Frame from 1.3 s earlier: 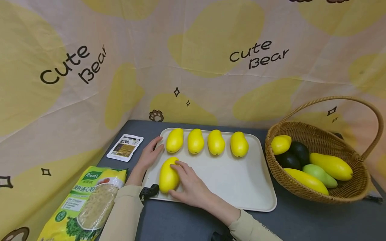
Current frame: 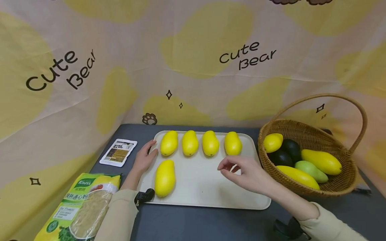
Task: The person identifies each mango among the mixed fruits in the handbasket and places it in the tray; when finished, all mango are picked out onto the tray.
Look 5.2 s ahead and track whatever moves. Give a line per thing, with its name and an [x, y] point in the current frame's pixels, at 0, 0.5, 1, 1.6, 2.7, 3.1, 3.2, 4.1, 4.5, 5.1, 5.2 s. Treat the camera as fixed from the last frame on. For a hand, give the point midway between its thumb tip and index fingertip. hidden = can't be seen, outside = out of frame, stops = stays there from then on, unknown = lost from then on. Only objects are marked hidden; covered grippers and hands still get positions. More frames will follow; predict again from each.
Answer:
large yellow mango: [273, 142] [273, 142] [273, 143] [272, 143] [288, 145] [269, 155] [261, 158] [206, 177] [196, 180] stops
right hand: [218, 172] [269, 144] [275, 136] [271, 139] [288, 141] [270, 150] [263, 153] [207, 173] [196, 176] [193, 179] [193, 179]

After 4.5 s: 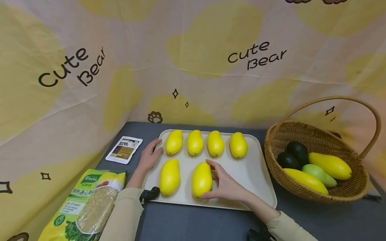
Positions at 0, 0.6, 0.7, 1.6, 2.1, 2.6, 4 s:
right hand: [202, 176] [199, 178] [199, 179] [204, 177] [219, 178] [266, 165] [326, 156]

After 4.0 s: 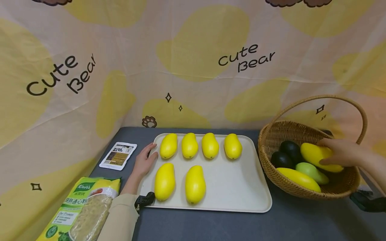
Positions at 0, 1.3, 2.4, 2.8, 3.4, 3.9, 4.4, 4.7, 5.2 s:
large yellow mango: [321, 157] [244, 173] [225, 186] stops
right hand: [317, 154] [250, 168] [226, 182] [224, 183] [224, 184] [224, 184] [230, 183] [252, 177] [288, 170]

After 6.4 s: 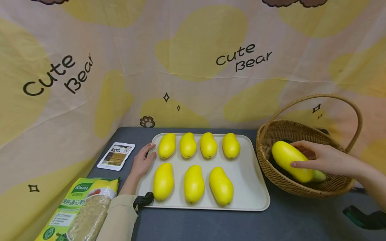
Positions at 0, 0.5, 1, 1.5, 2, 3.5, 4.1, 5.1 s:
large yellow mango: [292, 161] [281, 156] [261, 169] [260, 186] [257, 199] [246, 187] stops
right hand: [289, 154] [281, 150] [260, 162] [259, 179] [261, 190] [245, 188] stops

